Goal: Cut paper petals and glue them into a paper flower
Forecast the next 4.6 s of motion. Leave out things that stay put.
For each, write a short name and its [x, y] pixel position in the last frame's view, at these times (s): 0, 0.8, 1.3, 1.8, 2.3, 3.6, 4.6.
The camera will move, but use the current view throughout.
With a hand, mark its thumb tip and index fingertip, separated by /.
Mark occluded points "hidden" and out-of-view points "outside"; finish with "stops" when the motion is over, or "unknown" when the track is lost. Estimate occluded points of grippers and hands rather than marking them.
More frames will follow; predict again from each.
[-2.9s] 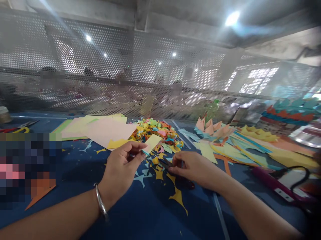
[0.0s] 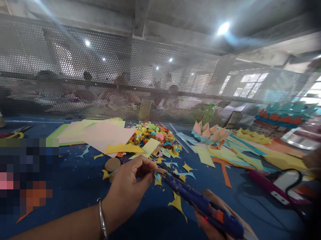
blue hot glue gun: hidden hidden [211, 176] [213, 180] [216, 185] stops
small pink and blue paper petal bud: [159, 173] [159, 171] [155, 170] [157, 171] [152, 168] [155, 166] [154, 166]
left hand: [156, 173]/[157, 172] [160, 172]/[155, 169] [158, 172]/[151, 170] [158, 176]/[154, 173] [152, 171]/[153, 167] [156, 166]/[152, 164] [155, 164]/[154, 160]

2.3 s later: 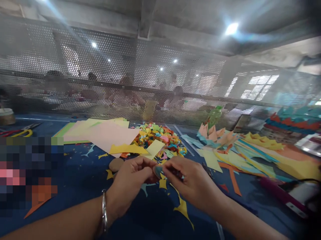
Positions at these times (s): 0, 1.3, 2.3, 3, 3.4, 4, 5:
left hand: [158, 173]/[159, 169] [163, 169]/[158, 166] [162, 166]/[160, 162] [165, 169]/[162, 164] [164, 170]/[161, 164] [164, 169]/[161, 165] [161, 172]/[162, 169]
right hand: [166, 169]/[165, 176] [167, 170]/[167, 179] [164, 175]/[161, 176] [164, 176]/[162, 175] [165, 175]/[163, 175] stops

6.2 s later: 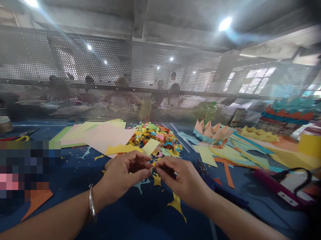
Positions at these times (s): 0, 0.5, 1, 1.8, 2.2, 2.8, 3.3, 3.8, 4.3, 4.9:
blue hot glue gun: [216, 187] [216, 187] [216, 187] [206, 184] [214, 185] [206, 186] [188, 192] [186, 193] [187, 194] [195, 192]
small pink and blue paper petal bud: [153, 167] [151, 167] [149, 166] [146, 167] [149, 168] [150, 175] [151, 179] [152, 181] stops
left hand: [152, 172]/[151, 160] [151, 171]/[151, 167] [148, 165]/[145, 158] [145, 165]/[144, 162] [146, 167]/[146, 164] [146, 171]/[149, 171] [147, 175]/[151, 177] stops
right hand: [158, 169]/[155, 172] [156, 172]/[157, 178] [157, 167]/[157, 173] [210, 182]/[204, 175] [223, 193]/[213, 177] [207, 200]/[204, 197] [193, 212]/[183, 191] [198, 213]/[188, 200] [196, 209]/[188, 188] [203, 213]/[193, 188]

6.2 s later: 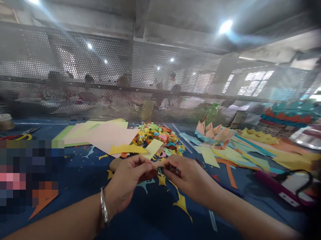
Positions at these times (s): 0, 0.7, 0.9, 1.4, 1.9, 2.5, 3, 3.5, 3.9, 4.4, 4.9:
small pink and blue paper petal bud: [159, 166] [159, 171] [160, 172] [160, 171] [160, 167] [160, 166] [160, 167] [159, 167] [157, 165] [159, 168] [156, 175]
left hand: [156, 165]/[152, 167] [163, 173]/[158, 172] [161, 173]/[155, 177] [164, 173]/[160, 173] [164, 169]/[159, 174] [162, 166]/[159, 174] [160, 166]/[158, 167] [161, 168]/[155, 160] [158, 165]/[155, 164] [160, 163]/[158, 165] [159, 175]/[158, 175]
right hand: [164, 170]/[165, 175] [165, 171]/[164, 178] [165, 172]/[166, 180] [166, 171]/[168, 182] [166, 170]/[173, 183] [165, 171]/[166, 179] [165, 172]/[169, 181] [165, 170]/[167, 178] [165, 172]/[164, 177] [165, 172]/[165, 176] [170, 164]/[169, 171]

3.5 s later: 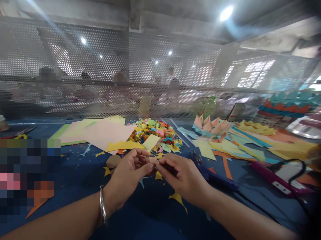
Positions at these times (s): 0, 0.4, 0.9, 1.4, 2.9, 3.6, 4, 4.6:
small pink and blue paper petal bud: [154, 162] [152, 160] [154, 163] [151, 170] [158, 184] stops
left hand: [156, 163]/[150, 155] [152, 160]/[149, 159] [154, 159]/[153, 160] [154, 170]/[153, 170] [137, 154]/[135, 160] [140, 152]/[139, 157] [145, 162]/[146, 164] [153, 174]/[155, 177]
right hand: [159, 165]/[161, 173] [159, 167]/[158, 172] [160, 167]/[159, 171] [165, 159]/[164, 166] [171, 158]/[171, 162] [171, 171]/[174, 172] [172, 169]/[173, 170] [175, 170]/[177, 173]

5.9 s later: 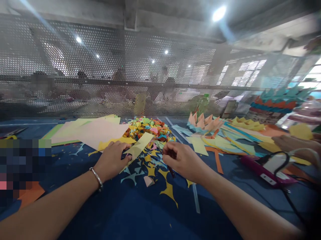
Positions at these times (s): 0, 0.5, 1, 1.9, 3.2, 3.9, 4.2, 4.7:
small clear plastic packet: hidden [151, 154] [148, 156] [143, 152] [150, 140] [158, 136] stops
brown cardboard disc: [104, 160] [104, 160] [104, 160] [104, 160] [104, 160] [104, 160] [107, 183] [112, 187]
brown cardboard disc: hidden [106, 169] [106, 169] [106, 169] [106, 169] [106, 169] [87, 184] [89, 182]
left hand: [131, 155]/[132, 149] [153, 160]/[155, 156] [153, 161]/[152, 162] [149, 156]/[147, 157] [126, 154]/[131, 150] [111, 166]/[112, 166] [114, 179]/[114, 173] [112, 144]/[119, 144]
right hand: [166, 157]/[168, 160] [157, 161]/[158, 165] [155, 167]/[154, 168] [147, 163]/[153, 159] [157, 151]/[156, 150] [163, 142]/[162, 144] stops

